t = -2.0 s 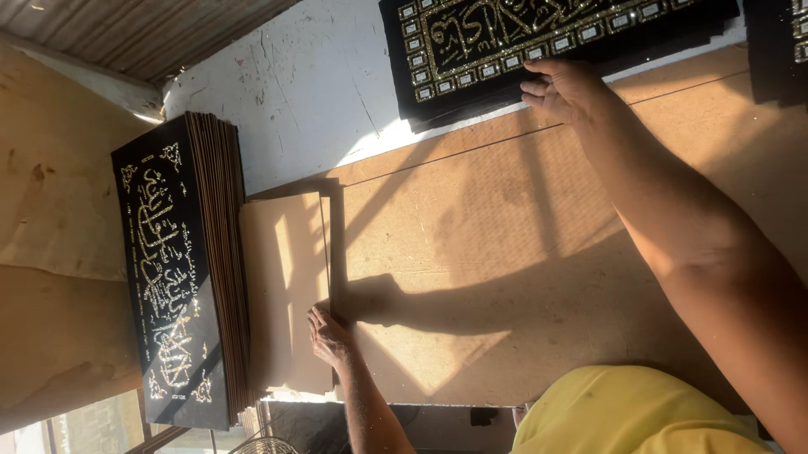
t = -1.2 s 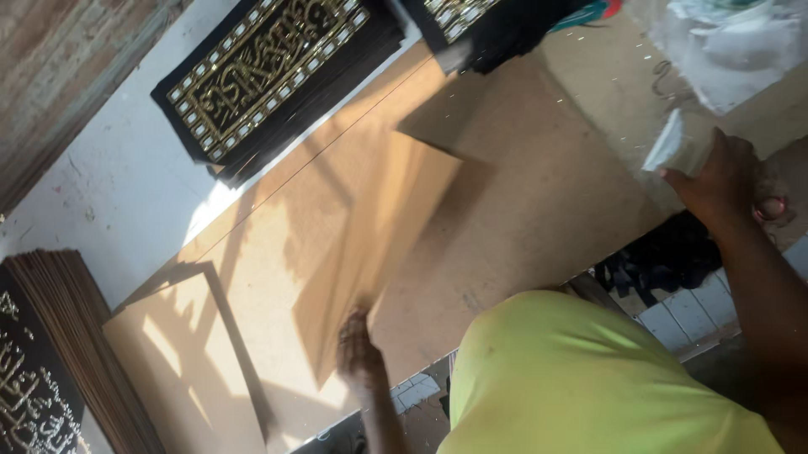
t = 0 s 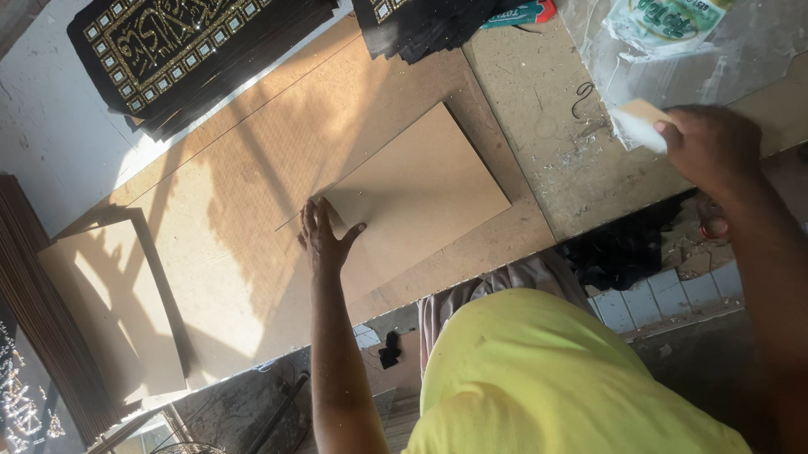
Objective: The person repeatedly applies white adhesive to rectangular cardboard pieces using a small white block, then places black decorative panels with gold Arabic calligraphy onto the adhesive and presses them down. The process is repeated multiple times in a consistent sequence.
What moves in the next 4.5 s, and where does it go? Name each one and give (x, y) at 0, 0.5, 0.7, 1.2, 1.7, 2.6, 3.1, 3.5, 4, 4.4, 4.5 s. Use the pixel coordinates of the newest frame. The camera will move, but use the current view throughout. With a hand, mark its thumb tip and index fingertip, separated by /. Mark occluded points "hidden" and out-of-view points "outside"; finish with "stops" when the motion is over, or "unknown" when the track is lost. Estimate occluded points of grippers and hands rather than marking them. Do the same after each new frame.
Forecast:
rectangular brown cardboard backing board: (394, 202) (459, 209) (470, 200) (478, 225) (469, 231) (404, 228) (401, 219) (404, 225) (406, 224) (446, 227) (449, 228)
small glue spreader card with white edge: (641, 126) (505, 225) (470, 228) (508, 225) (396, 301) (459, 267) (438, 305) (387, 329) (393, 320) (513, 276) (515, 270)
left hand: (367, 228)/(322, 198) (381, 240)/(355, 218) (372, 255)/(355, 227) (386, 255)/(369, 226) (389, 255)/(371, 225) (388, 288)/(379, 293) (373, 267)/(347, 236) (373, 269)/(346, 237) (374, 270)/(349, 237) (366, 266)/(355, 248) (355, 261)/(338, 241)
right hand: (666, 128)/(671, 120) (517, 241)/(515, 226) (489, 252)/(478, 240) (507, 258)/(502, 250) (408, 324)/(401, 316) (468, 282)/(471, 277) (456, 320)/(446, 311) (409, 333)/(402, 327) (415, 333)/(410, 325) (517, 298)/(518, 286) (520, 291)/(522, 280)

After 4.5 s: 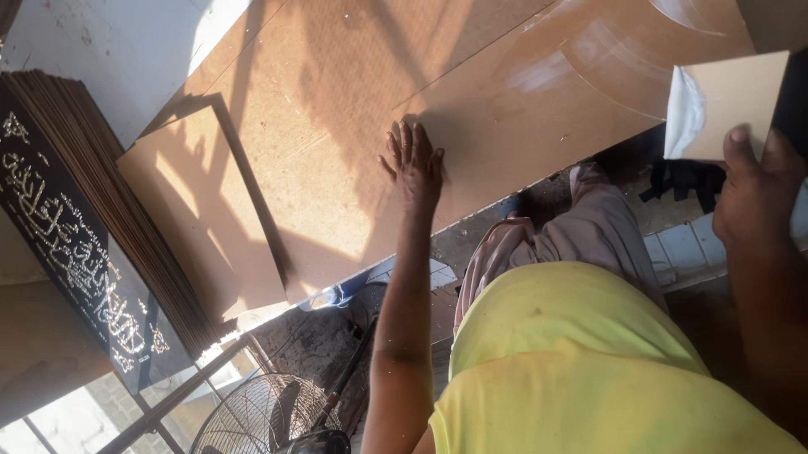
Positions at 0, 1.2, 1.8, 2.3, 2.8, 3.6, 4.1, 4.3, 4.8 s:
rectangular brown cardboard backing board: (574, 95) (584, 111) (587, 111) (597, 114) (597, 113) (535, 98) (539, 97) (541, 93) (548, 103)
small glue spreader card with white edge: (723, 108) (549, 160) (667, 55) (514, 170) (551, 238) (633, 150) (607, 178) (560, 182) (527, 216)
left hand: (441, 151)/(421, 126) (457, 160)/(454, 141) (457, 163)/(448, 126) (460, 162)/(451, 126) (458, 160)/(447, 120) (505, 189)/(491, 197) (500, 184)/(486, 144) (501, 185)/(488, 145) (490, 173)/(489, 146)
right hand: (738, 134)/(727, 125) (546, 202)/(540, 185) (660, 81)/(668, 78) (538, 198)/(524, 185) (581, 246)/(580, 236) (647, 171)/(648, 163) (633, 208)/(628, 192) (582, 217)/(575, 204) (558, 235)/(547, 224)

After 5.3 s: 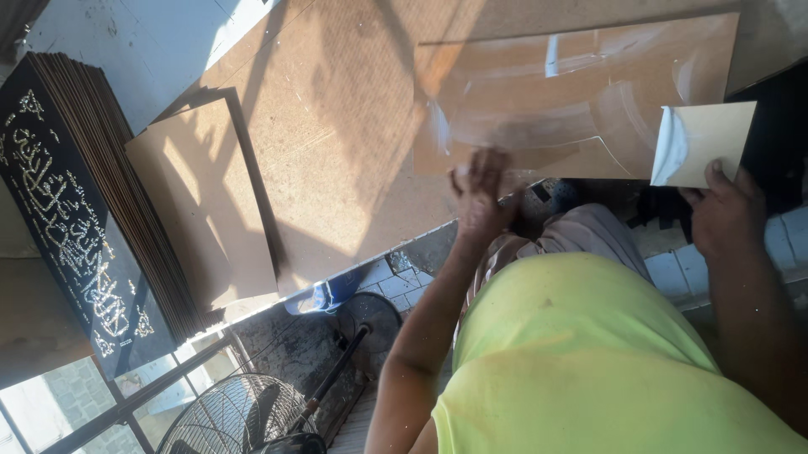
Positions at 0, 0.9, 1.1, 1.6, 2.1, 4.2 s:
rectangular brown cardboard backing board: (568, 103) (575, 96) (574, 90) (578, 87) (530, 102) (530, 120)
small glue spreader card with white edge: (702, 145) (645, 80) (573, 178) (627, 127) (685, 65) outside
left hand: (522, 187)/(503, 151) (478, 207)/(434, 180) (477, 206)/(432, 181) (477, 205)/(432, 179) (450, 203)/(406, 194) (484, 242)/(497, 253)
right hand: (718, 161)/(713, 148) (651, 104)/(658, 116) (610, 176)/(610, 172) (662, 133)/(661, 130) (724, 70)/(711, 66) outside

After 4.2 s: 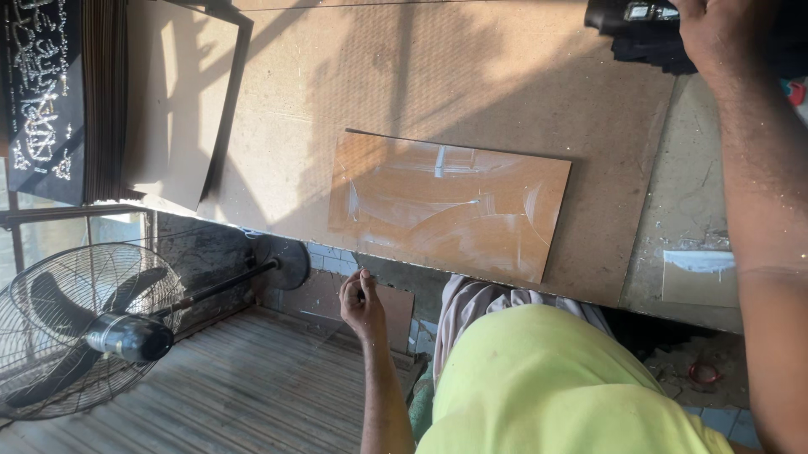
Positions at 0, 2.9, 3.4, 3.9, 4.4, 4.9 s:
black fabric panel with gold calligraphy: (650, 13) (529, 319) (431, 297) (432, 197) (433, 189) (440, 190)
left hand: (366, 274)/(373, 287) (274, 299)/(263, 292) (287, 226)/(292, 221) (328, 128)/(334, 129) (334, 131)/(335, 126) (332, 127)/(329, 122)
right hand: outside (663, 346)/(667, 350) (597, 273)/(602, 273) (570, 165)/(571, 162) (559, 146)/(563, 144) (590, 162)/(605, 155)

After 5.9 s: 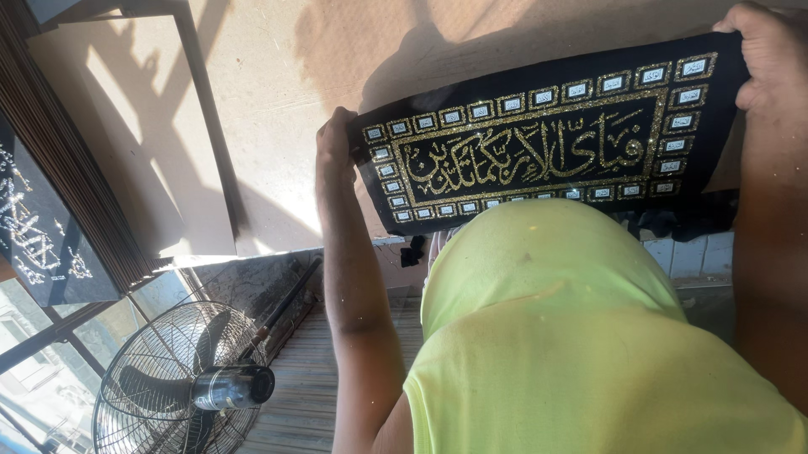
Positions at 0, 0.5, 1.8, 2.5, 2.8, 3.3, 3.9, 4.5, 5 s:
black fabric panel with gold calligraphy: (530, 149) (534, 145) (521, 131) (530, 131) (529, 128) (516, 112) (535, 107) (539, 109) (531, 119)
left hand: (347, 115)/(362, 122) (354, 102)/(365, 114) (297, 137)/(313, 127) (293, 131)/(319, 116) (304, 127)/(330, 117) (487, 109)/(447, 73) (577, 126)/(541, 55) (478, 126)/(424, 79) (423, 139)/(369, 110)
right hand: (723, 28)/(724, 27) (733, 36)/(733, 34) (771, 41)/(752, 42) (799, 44)/(786, 52) (785, 34)/(776, 33) (667, 51)/(687, 19) (615, 65)/(653, 13) (618, 68)/(662, 15) (619, 80)/(663, 20)

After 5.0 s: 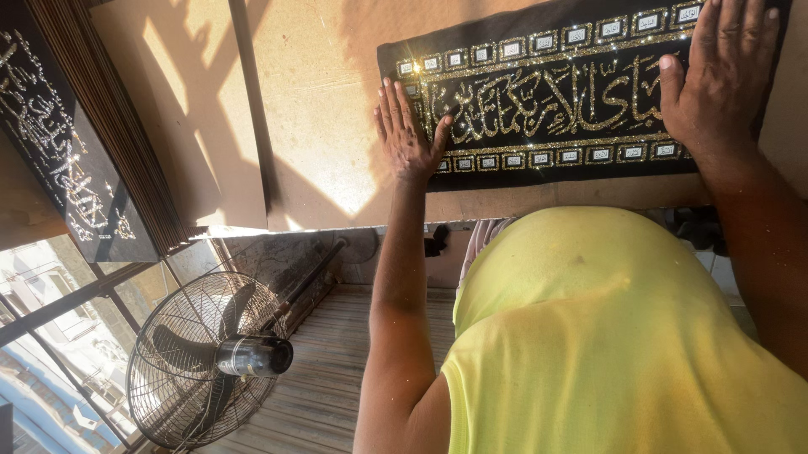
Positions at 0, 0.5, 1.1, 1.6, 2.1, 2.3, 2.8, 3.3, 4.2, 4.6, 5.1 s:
black fabric panel with gold calligraphy: (562, 101) (569, 132) (558, 153) (543, 151) (572, 133) (570, 124) (556, 121) (558, 121) (556, 125) (579, 130) outside
left hand: (449, 118)/(396, 85) (454, 156)/(401, 127) (466, 233)/(427, 182) (464, 240)/(425, 184) (464, 128)/(411, 94) (455, 130)/(403, 94) (459, 114)/(404, 81) (456, 113)/(402, 80) (453, 190)/(412, 222) (518, 197)/(516, 188) (421, 85)/(406, 55)
right hand: (661, 62)/outside (661, 92)/(714, 32) (634, 223)/(658, 133) (632, 212)/(637, 150) (653, 92)/(714, 2) (657, 82)/outside (549, 122)/(575, 39) (651, 50)/outside (704, 221)/(777, 168) (652, 123)/(692, 62) outside

